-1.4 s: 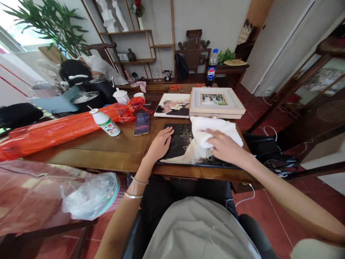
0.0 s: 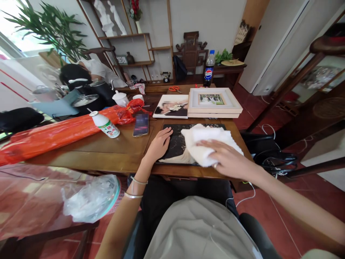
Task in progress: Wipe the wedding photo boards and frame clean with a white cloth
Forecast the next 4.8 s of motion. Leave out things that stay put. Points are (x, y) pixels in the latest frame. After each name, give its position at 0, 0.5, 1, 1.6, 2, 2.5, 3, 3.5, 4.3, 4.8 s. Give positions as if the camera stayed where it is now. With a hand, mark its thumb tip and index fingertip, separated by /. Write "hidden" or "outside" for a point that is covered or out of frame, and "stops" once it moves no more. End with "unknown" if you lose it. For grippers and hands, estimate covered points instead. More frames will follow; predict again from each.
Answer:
white cloth: (211, 145) (225, 140) (220, 137) (234, 156) (230, 137) (234, 141) (232, 152) (220, 156) (228, 135) (211, 137)
right hand: (218, 162)/(206, 164) (231, 155)/(221, 158) (221, 150)/(213, 150) (249, 179)/(235, 182) (236, 146)/(228, 147) (241, 151)/(230, 149) (234, 157)/(222, 155) (221, 179)/(208, 177) (220, 147)/(212, 142) (219, 150)/(207, 149)

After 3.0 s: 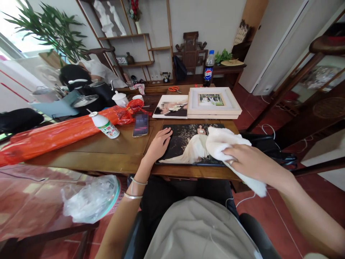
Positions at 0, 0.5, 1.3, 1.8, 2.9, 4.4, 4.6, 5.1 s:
white cloth: (232, 152) (219, 156) (228, 135) (211, 137) (192, 146) (206, 156) (193, 152) (226, 138)
right hand: (234, 158)/(222, 155) (221, 179)/(207, 177) (220, 147)/(212, 142) (219, 151)/(207, 150) (171, 163)/(175, 161) (195, 177)/(188, 175) (185, 176)/(177, 173) (215, 152)/(208, 146)

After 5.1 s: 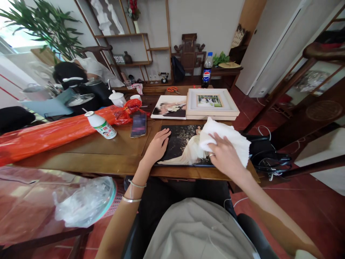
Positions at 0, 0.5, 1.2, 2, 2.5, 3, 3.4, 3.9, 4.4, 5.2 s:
white cloth: (225, 140) (204, 147) (174, 126) (213, 162) (218, 137) (215, 133) (206, 148) (218, 127) (193, 156) (193, 160)
right hand: (214, 153)/(207, 148) (201, 165)/(192, 162) (165, 124)/(159, 123) (220, 190)/(211, 193) (219, 154)/(208, 152) (215, 147)/(207, 145) (209, 170)/(197, 169) (215, 139)/(207, 135) (192, 182)/(181, 177) (191, 188)/(182, 182)

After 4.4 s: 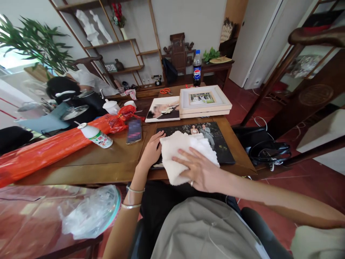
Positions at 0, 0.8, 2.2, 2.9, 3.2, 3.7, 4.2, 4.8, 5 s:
white cloth: (188, 155) (189, 159) (193, 136) (207, 124) (210, 150) (201, 127) (188, 162) (198, 131) (195, 155)
right hand: (189, 182)/(177, 178) (188, 188)/(180, 183) (187, 153)/(179, 148) (205, 136)/(199, 135) (205, 171)/(199, 169) (194, 138)/(189, 134) (190, 193)/(183, 188) (193, 144)/(188, 143) (193, 180)/(186, 178)

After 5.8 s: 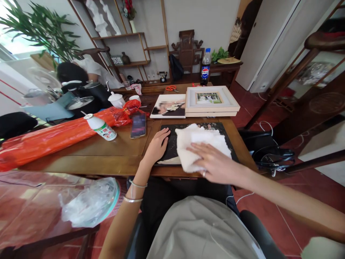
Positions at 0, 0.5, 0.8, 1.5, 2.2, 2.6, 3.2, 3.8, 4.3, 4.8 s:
white cloth: (202, 146) (209, 126) (206, 144) (210, 126) (212, 135) (210, 144) (213, 134) (219, 149) (215, 130) (220, 144)
right hand: (201, 169)/(192, 167) (203, 134)/(200, 134) (211, 165)/(202, 166) (210, 135)/(207, 137) (212, 144)/(210, 145) (221, 161)/(217, 163) (216, 146)/(214, 146) (236, 166)/(231, 172) (216, 137)/(213, 136) (232, 157)/(232, 162)

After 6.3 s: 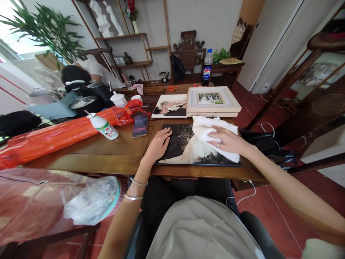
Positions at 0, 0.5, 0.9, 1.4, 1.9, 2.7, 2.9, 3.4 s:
white cloth: (216, 135) (200, 155) (206, 128) (197, 152) (199, 127) (195, 139) (186, 158) (193, 132)
right hand: (209, 141)/(207, 140) (201, 180)/(197, 180) (198, 134)/(196, 133) (199, 177)/(193, 177) (191, 140)/(186, 138) (181, 154)/(175, 150) (169, 180)/(167, 175) (179, 133)/(173, 129)

